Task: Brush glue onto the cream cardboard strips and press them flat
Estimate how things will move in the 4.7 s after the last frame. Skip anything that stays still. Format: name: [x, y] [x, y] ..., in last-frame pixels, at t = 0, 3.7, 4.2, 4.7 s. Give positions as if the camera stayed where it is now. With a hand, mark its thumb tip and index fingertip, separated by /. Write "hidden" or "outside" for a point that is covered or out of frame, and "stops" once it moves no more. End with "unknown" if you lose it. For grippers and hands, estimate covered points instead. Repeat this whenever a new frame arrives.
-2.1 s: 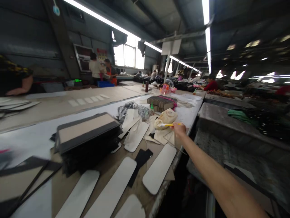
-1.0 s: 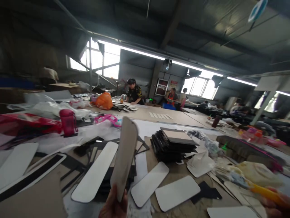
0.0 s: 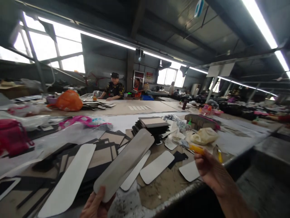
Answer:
yellow-handled glue brush: [194, 148] [189, 170] [183, 180] [177, 180]
right hand: [199, 150]/[201, 149] [197, 161]/[193, 167] [189, 172]/[186, 178] [185, 174]/[181, 183]

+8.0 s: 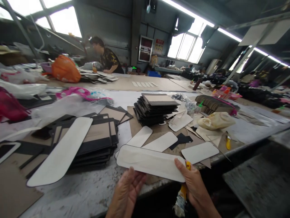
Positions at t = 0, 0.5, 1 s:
yellow-handled glue brush: [184, 189] [180, 174] [176, 161]
cream cardboard strip: [151, 163] [139, 154] [154, 177]
left hand: [132, 165]/[134, 162] [141, 149]/[140, 146] unknown

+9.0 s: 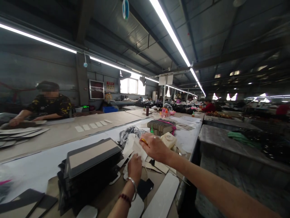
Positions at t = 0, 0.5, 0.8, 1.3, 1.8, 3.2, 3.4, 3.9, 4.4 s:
yellow-handled glue brush: [147, 144] [166, 165] [156, 201] outside [150, 205] [144, 200] [145, 200] [144, 199] [142, 197]
thin white paper strip: [140, 149] [156, 147] [142, 199] outside outside outside stops
left hand: [140, 156]/[137, 155] [132, 166]/[134, 168] [135, 175]/[149, 181] outside outside outside outside outside outside
right hand: [141, 141]/[140, 144] [163, 164]/[161, 166] [150, 202]/[150, 208] outside [135, 205]/[138, 206] [136, 200]/[139, 204] stops

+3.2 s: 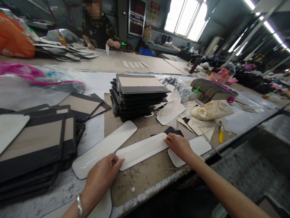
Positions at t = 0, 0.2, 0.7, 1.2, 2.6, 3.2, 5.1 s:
yellow-handled glue brush: [174, 142] [175, 143] [175, 142] [173, 140] [173, 138] [174, 136] [209, 168]
cream cardboard strip: [142, 151] [142, 151] [142, 151] [142, 151] [142, 151] [142, 151] [162, 146]
thin white paper strip: [142, 151] [143, 150] [144, 151] [143, 151] [146, 148] [146, 148] [169, 152]
left hand: [121, 158]/[118, 167] [121, 158]/[119, 166] [122, 157]/[118, 167] [122, 157]/[118, 167] [146, 173]/[149, 154] [151, 180]/[147, 153] unknown
right hand: [167, 139]/[168, 141] [167, 139]/[169, 142] [168, 139]/[169, 141] [168, 139]/[169, 141] [167, 140]/[168, 139] [164, 137]/[171, 139] [195, 125]/[186, 126]

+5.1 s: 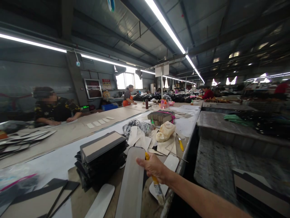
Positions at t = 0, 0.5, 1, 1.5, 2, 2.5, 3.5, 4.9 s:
yellow-handled glue brush: [155, 179] [154, 178] [152, 197] [146, 181] [142, 182] [139, 190] [154, 182] [157, 180]
cream cardboard strip: [131, 187] [132, 191] outside outside outside outside outside outside
thin white paper strip: [131, 187] [132, 191] [128, 217] outside outside outside outside outside
right hand: [134, 158]/[137, 159] [135, 158]/[138, 161] [129, 173]/[134, 181] [132, 181]/[128, 181] [133, 182]/[130, 181] [133, 192]/[129, 193] [138, 180]/[141, 190] [141, 179]/[139, 190]

